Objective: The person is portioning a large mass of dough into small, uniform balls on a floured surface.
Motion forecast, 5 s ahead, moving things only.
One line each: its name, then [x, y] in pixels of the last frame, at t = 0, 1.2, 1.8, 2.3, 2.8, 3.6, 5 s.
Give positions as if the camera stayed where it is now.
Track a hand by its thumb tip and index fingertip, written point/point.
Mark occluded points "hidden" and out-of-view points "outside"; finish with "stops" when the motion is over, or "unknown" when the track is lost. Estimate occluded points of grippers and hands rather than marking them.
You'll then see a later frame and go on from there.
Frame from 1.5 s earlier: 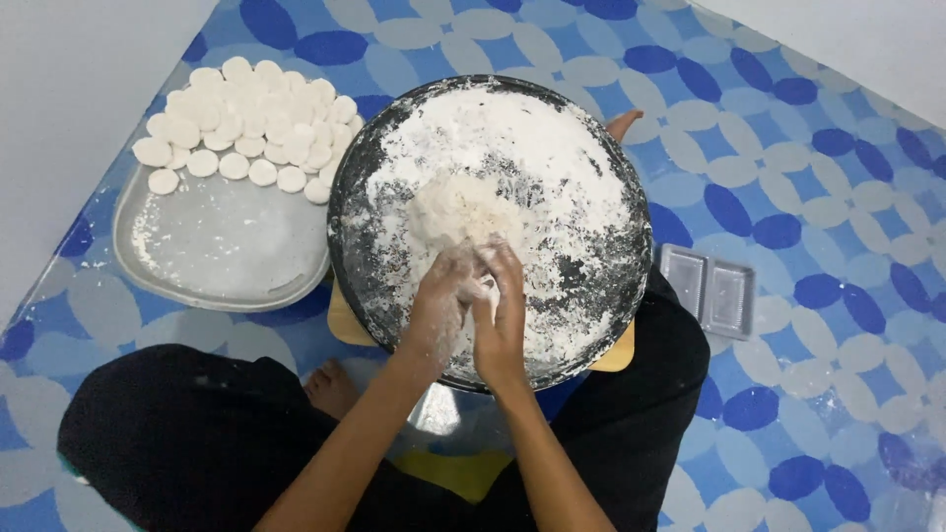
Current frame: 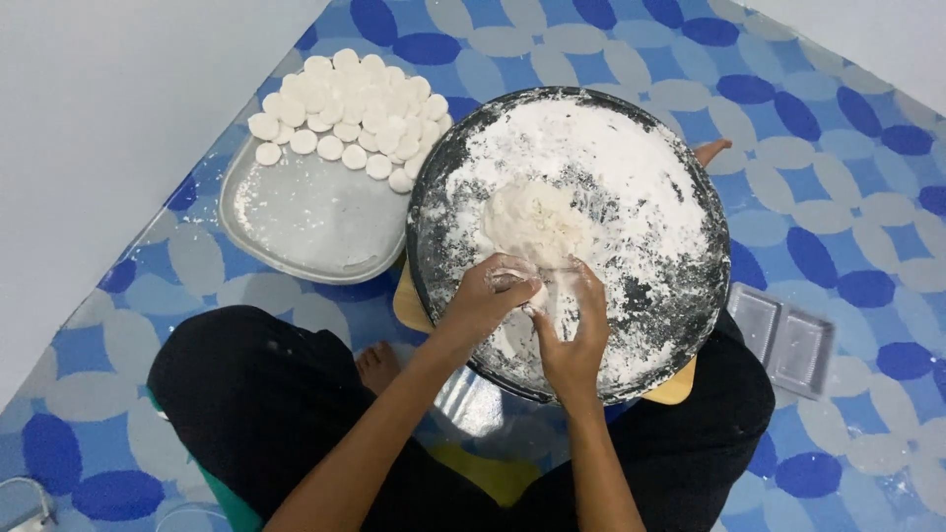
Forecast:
small white dough piece: [535, 296] [539, 303] [554, 329] [555, 324] [545, 320] [540, 326] [515, 313]
left hand: [536, 279]/[534, 275] [548, 305]/[546, 309] [563, 320]/[549, 332] [551, 301]/[548, 321] [549, 320]/[530, 338] [545, 327]/[544, 326] [521, 324]/[514, 284]
right hand: [533, 303]/[558, 282] [528, 307]/[543, 282] [517, 312]/[543, 263] [518, 313]/[549, 266] [515, 318]/[541, 264] [507, 317]/[538, 266] [531, 320]/[527, 305]

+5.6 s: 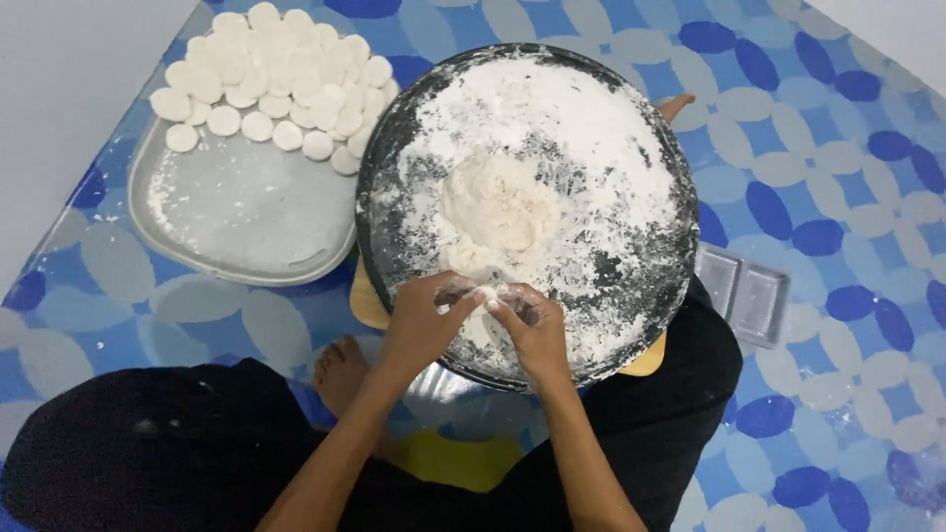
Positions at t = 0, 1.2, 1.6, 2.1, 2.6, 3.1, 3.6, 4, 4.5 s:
small white dough piece: [486, 296] hidden [569, 235] [569, 234] [571, 241] [646, 193] hidden hidden hidden
left hand: [477, 287]/[479, 284] [442, 282]/[441, 254] [441, 288]/[434, 257] [438, 288]/[433, 253] [435, 289]/[437, 259] [433, 293]/[432, 254] [436, 294]/[435, 258] stops
right hand: [488, 303]/[491, 301] [555, 267]/[583, 221] [543, 272]/[573, 224] [557, 263]/[593, 213] [574, 254]/[587, 226] [632, 191]/[637, 174] [580, 205]/[606, 166] [578, 210]/[614, 169] [575, 201]/[608, 155]

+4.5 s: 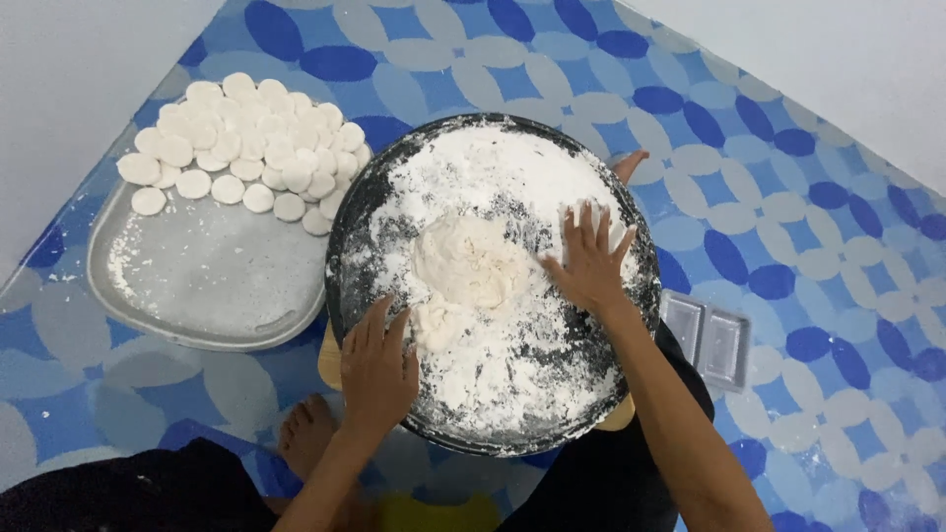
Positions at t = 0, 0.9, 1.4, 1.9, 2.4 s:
small white dough piece: hidden [581, 227] [576, 218] [571, 209] [592, 190]
right hand: [539, 247]/[567, 204] [560, 255]/[587, 225] [560, 249]/[586, 214] [572, 221]/[583, 204] [588, 208]/[610, 180]

